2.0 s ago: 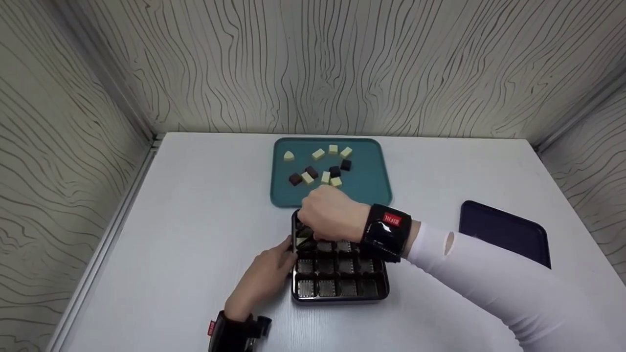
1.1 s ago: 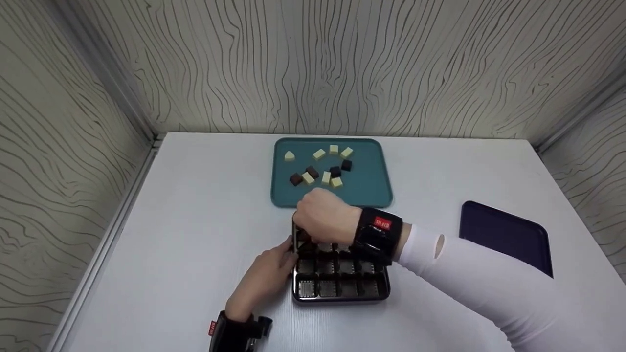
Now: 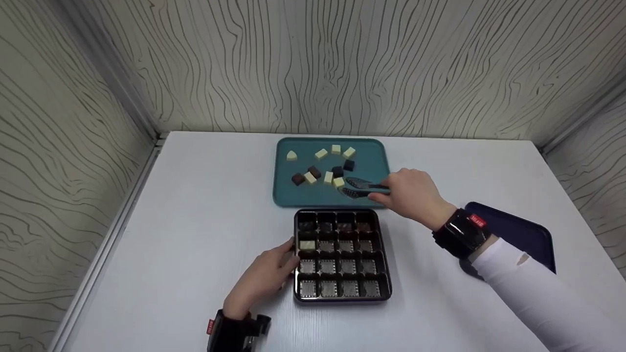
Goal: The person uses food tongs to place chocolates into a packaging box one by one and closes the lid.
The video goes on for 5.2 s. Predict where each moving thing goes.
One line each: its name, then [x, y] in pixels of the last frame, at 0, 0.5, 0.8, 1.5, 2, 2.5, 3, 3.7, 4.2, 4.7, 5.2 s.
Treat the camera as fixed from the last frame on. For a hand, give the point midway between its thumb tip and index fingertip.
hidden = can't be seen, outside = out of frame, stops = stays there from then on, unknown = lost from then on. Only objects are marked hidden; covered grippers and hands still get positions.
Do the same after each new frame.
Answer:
black-tipped food tongs: [370, 189] [358, 183] [353, 187] [358, 190] [356, 190] [357, 185] [348, 221] [332, 235] [327, 240] [330, 235] [358, 200]
white chocolate piece: [338, 182] [338, 182] [336, 184] [341, 188] [344, 190] [340, 186] [331, 226] [325, 241] [323, 243] stops
right hand: [388, 209] [375, 199] [371, 202] [377, 203] [376, 199] [379, 195] [375, 230] [354, 240] [345, 237] [353, 240] [380, 213]

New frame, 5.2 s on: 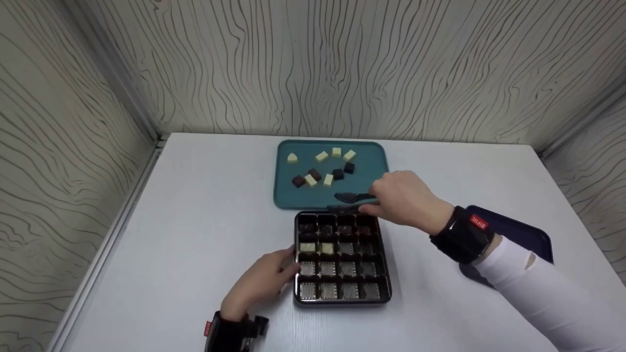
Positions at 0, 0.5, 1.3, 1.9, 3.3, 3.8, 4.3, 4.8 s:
black-tipped food tongs: [358, 202] [353, 183] [342, 186] [354, 193] [371, 232] [362, 235] [353, 239] [350, 240]
white chocolate piece: [328, 180] [328, 180] [325, 182] [339, 192] [348, 238] [348, 242] [345, 245] [345, 246]
right hand: [380, 216] [372, 200] [361, 201] [375, 204] [397, 246] [389, 245] [378, 248] [373, 247]

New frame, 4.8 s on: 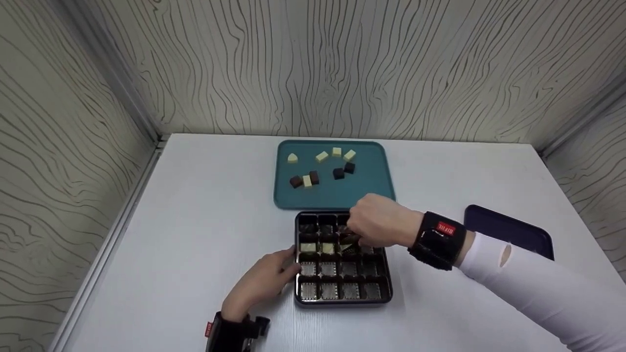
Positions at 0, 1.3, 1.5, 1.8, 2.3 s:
black-tipped food tongs: [351, 240] [344, 189] [330, 188] [324, 184] hidden
right hand: [374, 247] [364, 204] [351, 203] [342, 199] unknown

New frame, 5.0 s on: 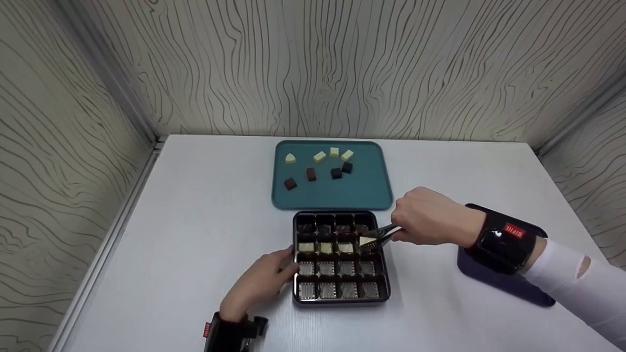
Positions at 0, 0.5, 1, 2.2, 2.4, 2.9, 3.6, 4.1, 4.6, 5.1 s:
black-tipped food tongs: [383, 234] [373, 241] [370, 240] [386, 185] [381, 176] [365, 165] [372, 183] [379, 188] [377, 185] hidden
dark chocolate piece: [347, 167] [347, 167] [347, 167] [347, 167] [347, 167] [347, 167] [359, 181] [367, 189] [364, 186] hidden
right hand: [411, 245] [397, 247] [394, 247] [403, 200] [397, 192] [386, 180] [395, 195] stops

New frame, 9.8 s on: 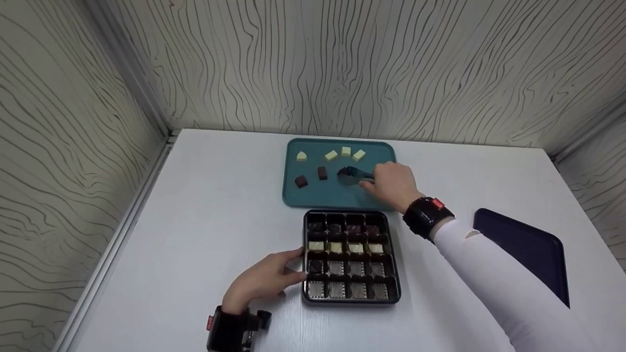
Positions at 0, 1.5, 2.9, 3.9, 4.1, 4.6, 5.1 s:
black-tipped food tongs: [362, 176] [362, 191] [352, 255] [339, 260] [339, 260] [350, 245] [371, 205]
dark chocolate piece: [348, 172] [353, 189] [339, 262] [336, 265] stops
right hand: [379, 194] [382, 200] [382, 268] [359, 265] [360, 266] [377, 257] [394, 223]

